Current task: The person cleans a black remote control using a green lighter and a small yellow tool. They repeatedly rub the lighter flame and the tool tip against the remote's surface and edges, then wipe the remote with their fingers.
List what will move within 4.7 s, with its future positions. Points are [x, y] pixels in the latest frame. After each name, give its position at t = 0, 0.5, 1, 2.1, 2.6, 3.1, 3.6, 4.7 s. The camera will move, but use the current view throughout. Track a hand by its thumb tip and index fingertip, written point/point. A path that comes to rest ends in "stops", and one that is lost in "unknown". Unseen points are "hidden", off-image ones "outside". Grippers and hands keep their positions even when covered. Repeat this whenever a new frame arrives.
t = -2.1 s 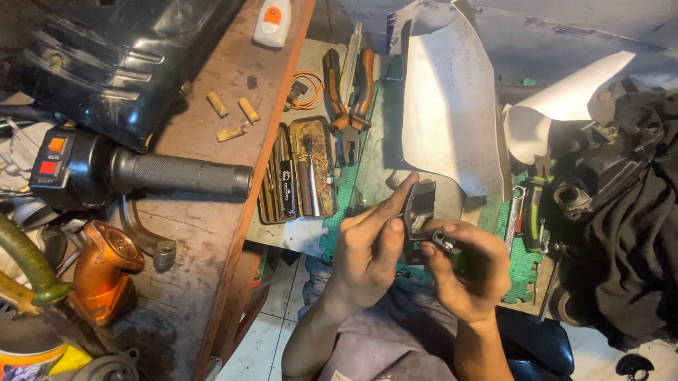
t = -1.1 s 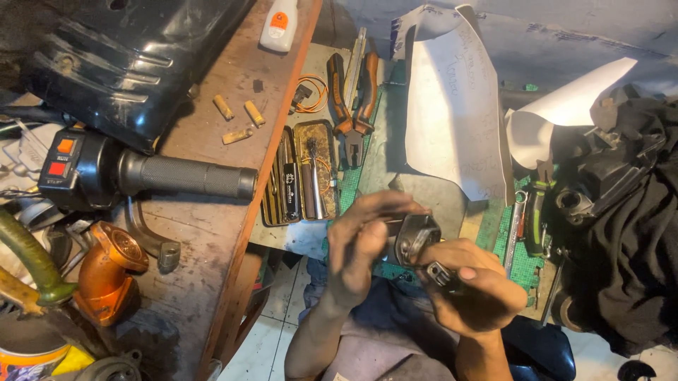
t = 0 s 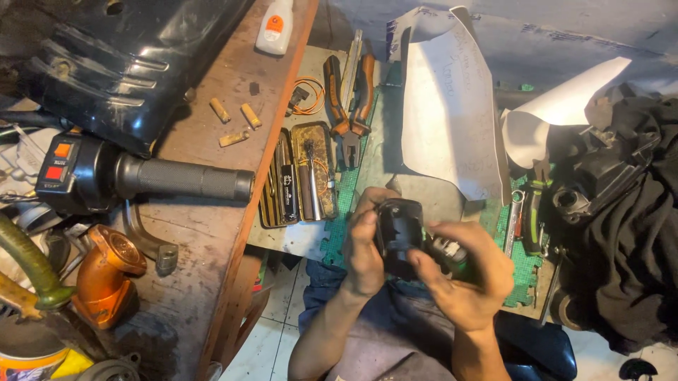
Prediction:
black remote-like case with PRO lettering: [400, 235] [432, 209] [358, 182] [351, 206] [351, 222] [343, 197] [351, 224] [372, 197]
green lighter: [451, 254] [444, 263] [443, 250] [466, 260] [441, 243] [444, 257] [450, 244] [467, 225]
left hand: [370, 217]/[400, 202] [391, 206]/[419, 189] [343, 192]/[372, 174] [351, 231]/[343, 174] [357, 241]/[341, 192] [344, 218]/[362, 184] [365, 252]/[341, 192] [368, 210]/[366, 175]
right hand: [412, 249]/[440, 225] [425, 267]/[440, 231] [448, 251]/[446, 232] [432, 233]/[456, 225] [408, 233]/[418, 227] [410, 234]/[426, 225] [411, 236]/[429, 230] [447, 224]/[451, 206]

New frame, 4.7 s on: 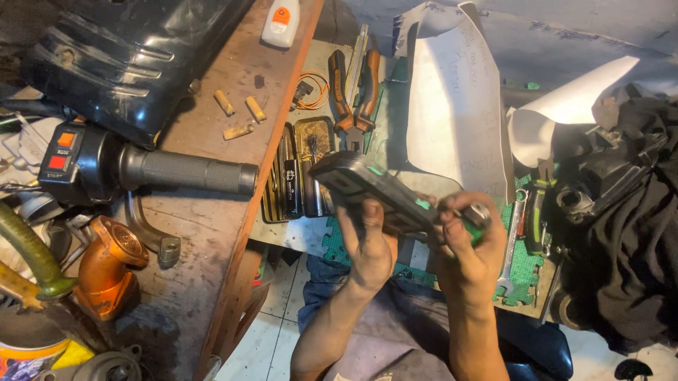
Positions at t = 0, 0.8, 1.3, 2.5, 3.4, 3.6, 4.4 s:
black remote-like case with PRO lettering: [375, 195] [428, 221] [414, 231] [411, 199] [408, 209] [414, 213] [376, 187]
green lighter: [470, 223] [481, 224] [465, 218] [498, 239] [489, 228] [494, 230] [454, 234]
left hand: [371, 207]/[369, 172] [441, 249]/[426, 209] [428, 221]/[412, 170] [388, 206]/[358, 163] [372, 227]/[341, 183] [378, 236]/[344, 192] [345, 185]/[359, 124]
right hand: [451, 222]/[455, 204] [451, 228]/[472, 196] [439, 218]/[445, 199] [472, 234]/[483, 211] [443, 253]/[492, 200] [454, 257]/[500, 202] [438, 234]/[445, 207]

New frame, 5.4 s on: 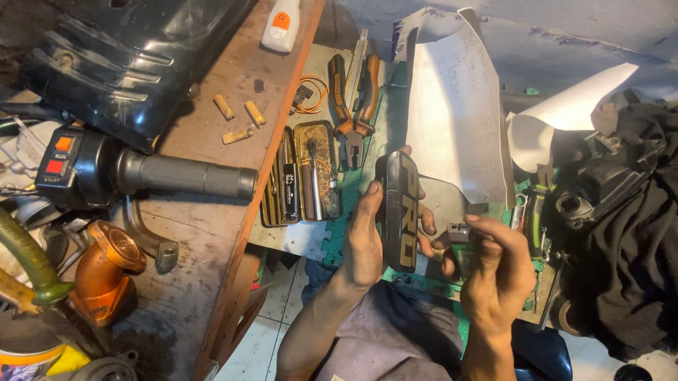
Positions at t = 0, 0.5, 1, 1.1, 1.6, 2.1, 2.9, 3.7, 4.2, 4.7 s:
black remote-like case with PRO lettering: [399, 211] [413, 213] [416, 221] [419, 223] [406, 211] [407, 215] [392, 203] [398, 208] [401, 223] [406, 215]
green lighter: [463, 239] [447, 254] [444, 255] [451, 250] [421, 265] [424, 264] [443, 258] [444, 248] [453, 246] [448, 255]
left hand: [369, 184]/[407, 151] [399, 209]/[432, 163] [404, 221]/[433, 170] [406, 225]/[437, 173] [390, 198]/[423, 160] [389, 200]/[424, 166] [362, 175]/[401, 168] [372, 187]/[399, 165] [380, 207]/[406, 174] [374, 181]/[415, 178]
right hand: [489, 243]/[475, 223] [462, 242]/[460, 232] [458, 243]/[455, 235] [467, 238]/[465, 228] [431, 255]/[425, 251] [433, 256]/[431, 251] [411, 251]/[420, 242] [408, 252]/[424, 255] [418, 250]/[437, 256] [416, 250]/[424, 241]

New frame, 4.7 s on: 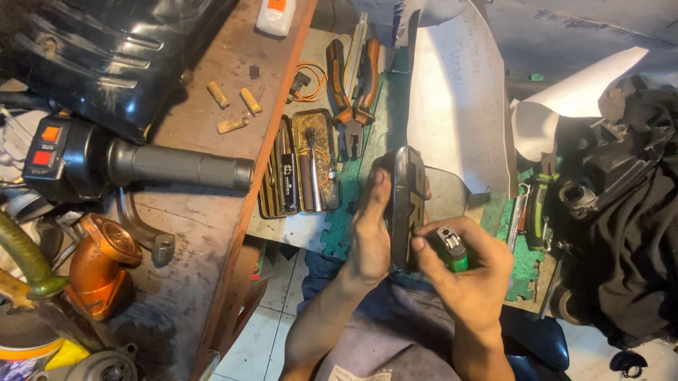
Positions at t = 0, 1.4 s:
black remote-like case with PRO lettering: [407, 208] [413, 225]
green lighter: [450, 249] [462, 240]
left hand: [373, 174]/[415, 169] [396, 230]/[418, 180]
right hand: [417, 244]/[425, 235] [431, 244]/[436, 250]

